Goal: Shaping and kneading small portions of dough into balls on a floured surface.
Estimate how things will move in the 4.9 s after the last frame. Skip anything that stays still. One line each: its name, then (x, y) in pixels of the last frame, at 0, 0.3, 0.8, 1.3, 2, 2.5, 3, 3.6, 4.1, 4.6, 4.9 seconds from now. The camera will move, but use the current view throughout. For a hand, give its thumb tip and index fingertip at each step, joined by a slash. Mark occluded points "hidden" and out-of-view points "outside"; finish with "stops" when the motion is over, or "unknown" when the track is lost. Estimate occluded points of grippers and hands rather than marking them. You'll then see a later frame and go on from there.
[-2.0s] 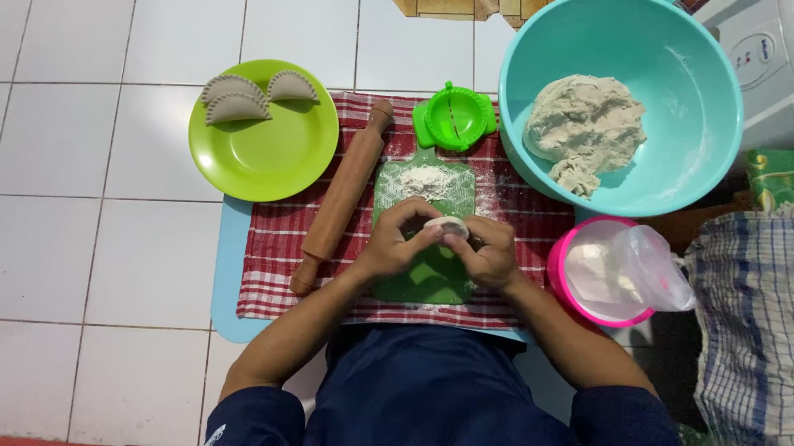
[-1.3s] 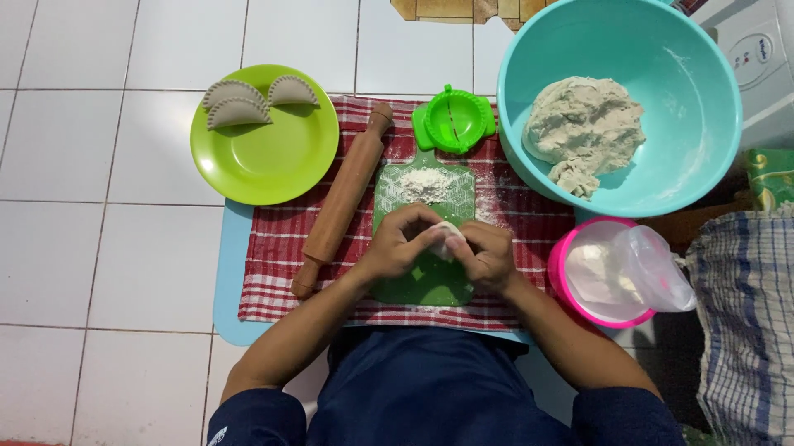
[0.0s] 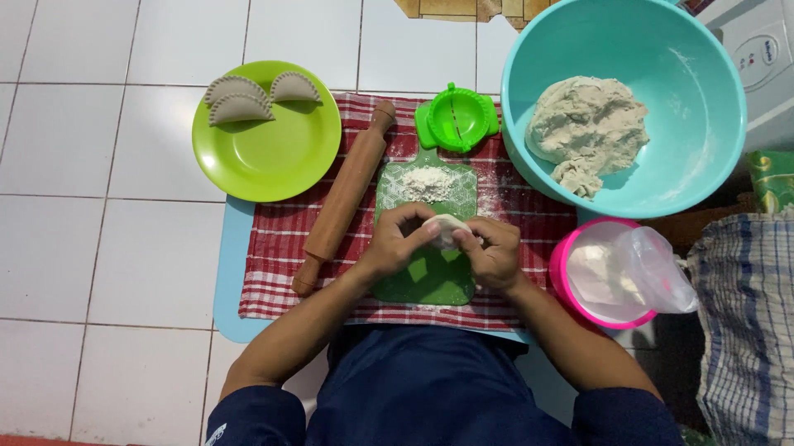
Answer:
left hand: (444, 228)/(442, 228) (446, 233)/(436, 236) (453, 245)/(444, 240) (439, 223)/(445, 221) (448, 235)/(445, 235) (437, 224)/(440, 221) (440, 226)/(433, 234) (446, 240)/(442, 245) (444, 230)/(440, 229) (448, 235)/(443, 237) (438, 224)/(432, 235)
right hand: (455, 227)/(454, 238) (450, 232)/(451, 241) (455, 228)/(460, 253) (435, 245)/(460, 254) (449, 240)/(462, 261) (444, 234)/(449, 248) (443, 240)/(448, 251) (450, 238)/(460, 257) (445, 239)/(453, 250) (445, 236)/(454, 244) (442, 245)/(447, 247)

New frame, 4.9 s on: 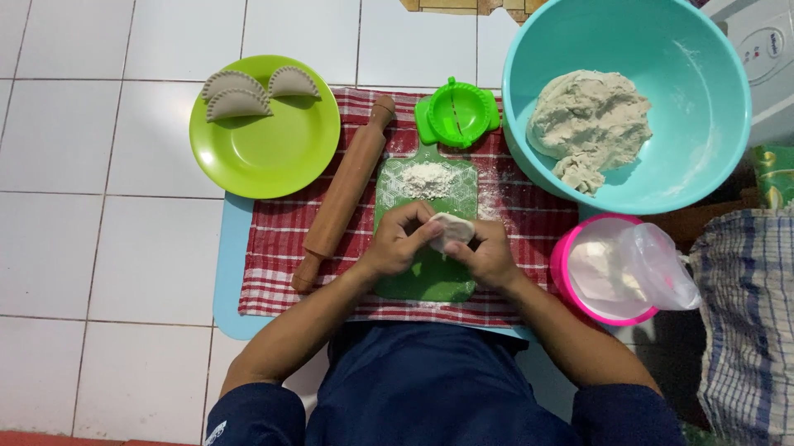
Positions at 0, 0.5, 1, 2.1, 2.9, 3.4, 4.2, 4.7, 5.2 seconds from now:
small piece of white dough: (452, 230) (448, 239) (453, 229) (437, 248) (442, 229) (440, 250) (445, 238) (441, 233) (442, 243)
left hand: (440, 220)/(433, 231) (441, 223)/(435, 233) (438, 221)/(441, 220) (437, 221)/(421, 238) (437, 235)/(436, 227) (435, 234)/(426, 247) (434, 229)/(434, 222) (428, 223)/(431, 222) (434, 236)/(433, 228)
right hand: (444, 241)/(448, 243) (454, 236)/(459, 258) (446, 236)/(454, 241) (444, 241)/(441, 255) (444, 232)/(448, 217) (446, 240)/(450, 255) (450, 231)/(451, 240) (450, 226)/(446, 228) (450, 235)/(452, 242)

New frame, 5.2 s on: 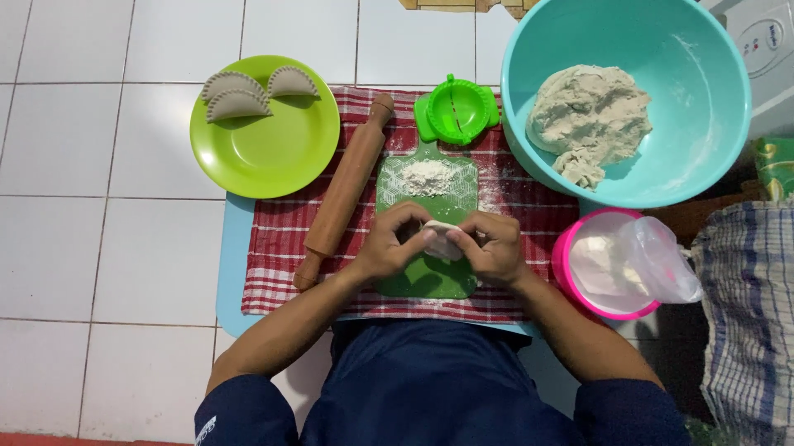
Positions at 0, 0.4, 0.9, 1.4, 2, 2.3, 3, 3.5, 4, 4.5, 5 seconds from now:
small piece of white dough: (442, 240) (445, 236) (439, 249) (438, 246) (439, 226) (441, 240) (437, 225) (439, 222) (440, 209) (428, 213) (439, 247)
left hand: (434, 233)/(433, 225) (433, 234)/(433, 228) (437, 234)/(436, 233) (438, 228)/(436, 232) (435, 232)/(425, 223) (436, 222)/(437, 223) (438, 238)/(429, 207) (433, 227)/(430, 211) (436, 230)/(430, 203) (432, 231)/(423, 200) (436, 249)/(434, 184)
right hand: (450, 232)/(453, 239) (448, 230)/(448, 236) (443, 239)/(443, 245) (443, 236)/(445, 236) (443, 229)/(446, 208) (445, 233)/(436, 232) (445, 224)/(445, 210) (442, 223)/(447, 205) (445, 226)/(451, 194) (441, 245)/(458, 199) (424, 246)/(422, 224)

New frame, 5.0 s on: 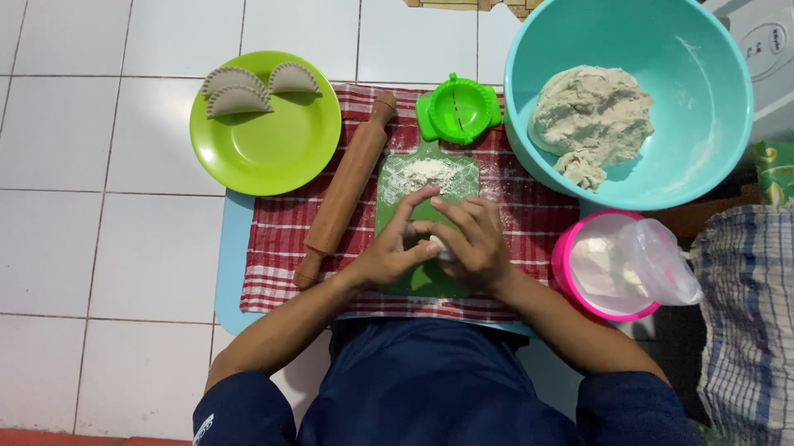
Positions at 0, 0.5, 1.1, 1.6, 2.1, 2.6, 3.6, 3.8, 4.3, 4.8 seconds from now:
small piece of white dough: (440, 247) (440, 251) (439, 256) (429, 248) (434, 246) (430, 256) (422, 257) (419, 248) (429, 244) (433, 245)
left hand: (437, 249)/(436, 183) (437, 258)/(425, 188) (449, 263)/(457, 227) (445, 257)/(448, 241) (445, 262)/(445, 225) (449, 271)/(452, 228) (443, 279)/(452, 238) (442, 262)/(454, 220) (448, 266)/(446, 206) (443, 251)/(451, 232)
right hand: (425, 245)/(423, 223) (426, 246)/(413, 225) (427, 257)/(430, 242) (428, 247)/(424, 235) (432, 254)/(432, 233) (429, 256)/(422, 236) (426, 257)/(418, 246) (413, 260)/(415, 231) (432, 251)/(428, 232) (430, 249)/(432, 233)

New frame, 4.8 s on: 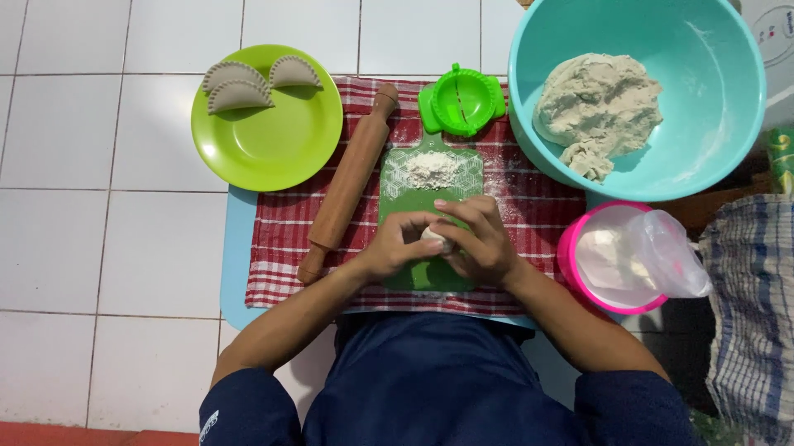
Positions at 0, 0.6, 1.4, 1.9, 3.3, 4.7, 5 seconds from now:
small piece of white dough: (435, 239) (438, 246) (434, 250) (429, 228) (436, 230) (421, 248) (414, 251)
left hand: (446, 244)/(454, 225) (449, 254)/(451, 207) (449, 271)/(449, 209) (437, 235)/(440, 208) (429, 221)/(431, 214) (447, 263)/(455, 242) (442, 278)/(449, 254)
right hand: (433, 242)/(434, 227) (433, 250)/(435, 230) (433, 268)/(433, 237) (438, 246)/(439, 219) (427, 245)/(442, 209) (426, 252)/(421, 237) (423, 268)/(412, 243)

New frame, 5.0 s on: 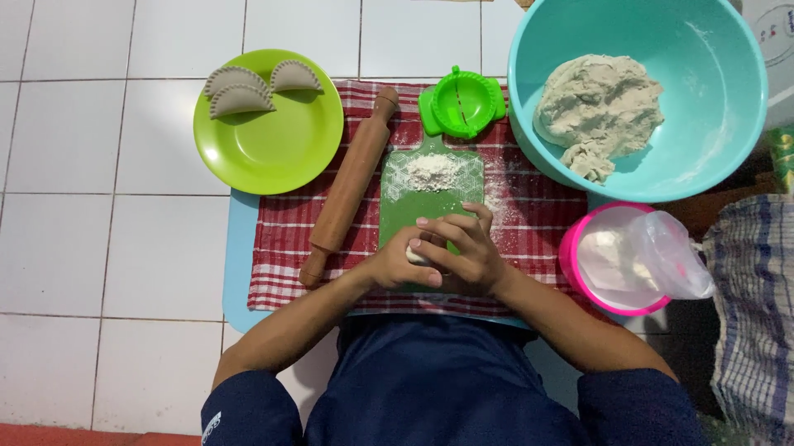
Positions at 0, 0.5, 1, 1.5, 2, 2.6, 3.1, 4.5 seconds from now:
small piece of white dough: (416, 254) (416, 254) (437, 245) (438, 242) (433, 242) (445, 253) stops
left hand: (443, 280)/(450, 257) (444, 285)/(450, 254) (447, 246)/(444, 230) (450, 255)/(445, 212) (447, 254)/(443, 205) (451, 276)/(447, 208) (450, 270)/(448, 209) (446, 252)/(449, 210)
right hand: (424, 271)/(413, 246) (424, 260)/(413, 244) (435, 246)/(435, 233) (437, 251)/(429, 224) (433, 247)/(427, 230) (429, 256)/(432, 234) (436, 255)/(434, 235) (432, 248)/(429, 233)

